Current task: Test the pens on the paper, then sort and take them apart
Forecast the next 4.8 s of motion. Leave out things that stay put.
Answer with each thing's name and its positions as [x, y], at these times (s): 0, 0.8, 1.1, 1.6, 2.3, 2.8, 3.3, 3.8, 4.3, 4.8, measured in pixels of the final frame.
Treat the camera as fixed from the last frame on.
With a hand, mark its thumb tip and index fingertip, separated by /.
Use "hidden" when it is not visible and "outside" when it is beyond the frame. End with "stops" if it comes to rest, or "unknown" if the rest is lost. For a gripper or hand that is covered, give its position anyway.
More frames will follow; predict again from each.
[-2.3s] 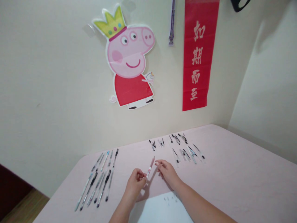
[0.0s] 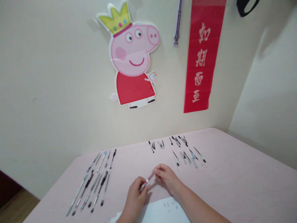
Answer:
right hand: [153, 170]/[155, 172] [153, 171]/[153, 170] [154, 169]/[154, 171] [154, 169]/[154, 170] [153, 171]/[154, 171] [153, 170]/[155, 171] [153, 171]/[154, 170] [153, 171]/[153, 170] [154, 171]/[154, 169] [155, 171]/[153, 165]

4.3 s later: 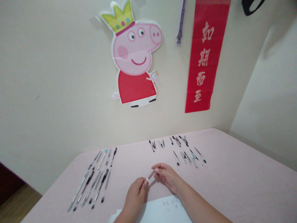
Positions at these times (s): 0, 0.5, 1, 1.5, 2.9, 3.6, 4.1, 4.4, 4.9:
pink pen grip section: [152, 173] [154, 171] [156, 166] [158, 163] hidden hidden hidden hidden hidden
short black ink refill: hidden hidden [151, 174] [151, 173] [151, 174] [158, 163] [153, 175] [151, 176] [148, 173]
left hand: [147, 181]/[148, 189] [147, 181]/[149, 187] [147, 181]/[150, 178] [146, 181]/[149, 179] [147, 181]/[151, 178] [146, 180]/[148, 176] [145, 179]/[145, 169] [151, 185]/[150, 170] [147, 181]/[147, 170]
right hand: [154, 170]/[154, 168] [155, 170]/[154, 164] [157, 166]/[157, 161] [161, 161]/[161, 158] [152, 175]/[150, 173] [160, 162]/[160, 162] [151, 173]/[153, 174] [148, 179]/[150, 179] [148, 181]/[148, 179]

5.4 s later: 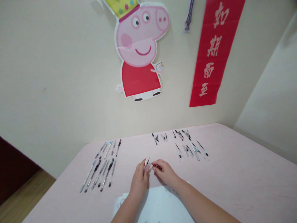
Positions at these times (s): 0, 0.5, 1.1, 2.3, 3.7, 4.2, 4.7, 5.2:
pink and white pen barrel: [146, 164] [145, 146] hidden hidden [147, 140] stops
pink pen grip section: [148, 168] hidden hidden [150, 139] stops
short black ink refill: [148, 162] [147, 145] hidden [147, 139] stops
left hand: [147, 169]/[146, 160] [147, 148]/[146, 146] [145, 140]/[145, 139] [150, 140]/[148, 139] [148, 146]/[149, 139] [150, 161]/[152, 156] [145, 177]/[148, 174] [135, 173]/[137, 168]
right hand: [153, 168]/[149, 166] [155, 167]/[150, 161] [154, 167]/[150, 161] [153, 166]/[150, 161] [153, 166]/[150, 161] [154, 167]/[151, 168] [158, 173]/[154, 174] [154, 171]/[154, 174]

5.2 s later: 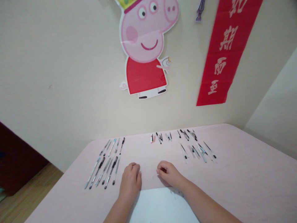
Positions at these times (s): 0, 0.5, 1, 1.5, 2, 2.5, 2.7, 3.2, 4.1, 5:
clear gel pen barrel: [116, 172] [116, 172] [126, 164] [137, 167] [149, 177] [145, 180] [144, 181] [143, 183] [142, 182] [145, 180]
clear pen cap: hidden hidden [126, 162] [138, 162] [153, 171] [154, 174] [154, 174] [155, 175] [154, 171] [157, 171]
black pen end plug: [114, 183] hidden hidden hidden hidden [128, 185] [128, 187] [127, 189] [126, 189] [141, 189]
left hand: [138, 172]/[141, 168] [128, 169]/[126, 163] [122, 170]/[127, 162] [131, 172]/[137, 165] [148, 175]/[152, 176] [150, 176]/[152, 178] [150, 176]/[152, 180] [150, 177]/[152, 179] [149, 176]/[151, 171] [147, 171]/[150, 168]
right hand: [158, 171]/[159, 174] [159, 171]/[158, 174] [159, 170]/[158, 174] [158, 171]/[157, 173] [157, 173]/[153, 171] [156, 175]/[152, 175] [156, 174]/[152, 173] [156, 175]/[153, 175] [158, 172]/[155, 170] [161, 171]/[156, 165]

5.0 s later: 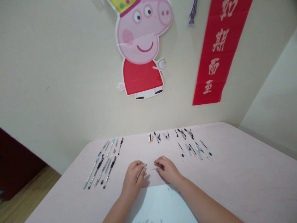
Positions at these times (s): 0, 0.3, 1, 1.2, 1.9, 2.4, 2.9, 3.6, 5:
clear gel pen barrel: [139, 174] [140, 174] [143, 167] stops
black pen end plug: [139, 187] [144, 187] [154, 171] [154, 171] [154, 169] stops
left hand: [145, 169]/[148, 167] [142, 164]/[144, 164] [140, 166]/[140, 162] [140, 166]/[140, 163] stops
right hand: [158, 169]/[153, 164] [159, 166]/[153, 159] [154, 168]/[155, 175] [154, 169]/[156, 177] [155, 172]/[155, 173] stops

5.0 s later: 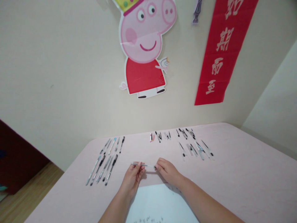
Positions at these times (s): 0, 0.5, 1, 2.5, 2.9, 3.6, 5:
clear gel pen barrel: [144, 165] [144, 165] [144, 166] [144, 167] [143, 166] [143, 166] [131, 163]
black pen end plug: [155, 167] [156, 166] [155, 167] [155, 171] [155, 172] stops
long black ink refill: hidden hidden hidden hidden hidden [144, 166] [151, 163]
left hand: [141, 163]/[141, 164] [140, 164]/[140, 164] [141, 164]/[140, 164] [142, 164]/[143, 161] [142, 163]/[142, 162] [146, 166]/[145, 163] [132, 162]/[133, 160]
right hand: [156, 165]/[157, 171] [158, 169]/[156, 168] [156, 168]/[156, 170] [155, 174]/[154, 173] [155, 175]/[153, 174] [156, 170]/[152, 169] [162, 163]/[159, 163]

